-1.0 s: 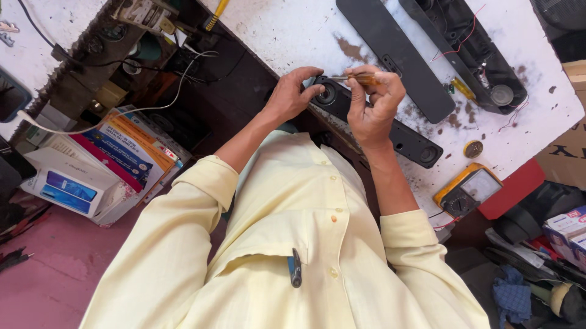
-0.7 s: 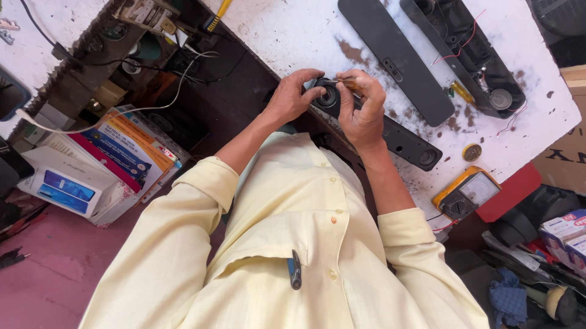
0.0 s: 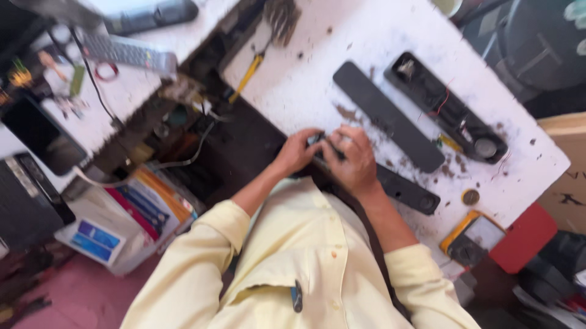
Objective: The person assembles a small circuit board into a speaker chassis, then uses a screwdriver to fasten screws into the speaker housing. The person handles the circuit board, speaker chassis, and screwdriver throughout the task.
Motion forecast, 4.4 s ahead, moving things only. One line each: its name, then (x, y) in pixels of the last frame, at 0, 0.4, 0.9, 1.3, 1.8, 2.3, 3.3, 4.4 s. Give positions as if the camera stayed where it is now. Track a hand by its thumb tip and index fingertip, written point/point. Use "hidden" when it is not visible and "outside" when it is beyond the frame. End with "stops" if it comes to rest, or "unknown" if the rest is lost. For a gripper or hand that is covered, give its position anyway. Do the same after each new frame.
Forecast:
right hand: (326, 145)/(336, 142) (330, 146)/(337, 148) (328, 144)/(341, 145) (330, 145)/(341, 147) (325, 144)/(337, 148) (326, 144)/(337, 149) (326, 140)/(339, 148) (324, 131)/(335, 135)

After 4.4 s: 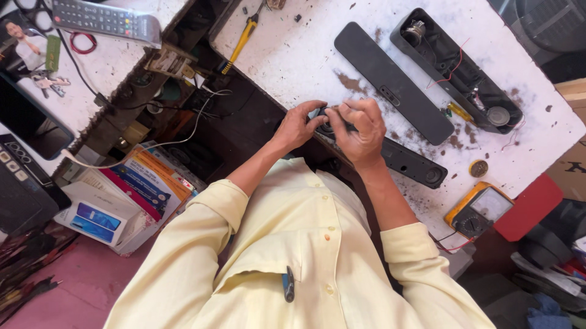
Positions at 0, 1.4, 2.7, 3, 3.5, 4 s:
left hand: (325, 118)/(324, 103) (326, 140)/(325, 103) (326, 139)/(326, 103) (326, 139)/(326, 102) (325, 138)/(326, 102) (327, 128)/(328, 101)
right hand: (329, 110)/(341, 115) (329, 110)/(336, 108) (331, 108)/(332, 102) (328, 113)/(331, 108) (326, 104)/(340, 105) (325, 108)/(333, 110)

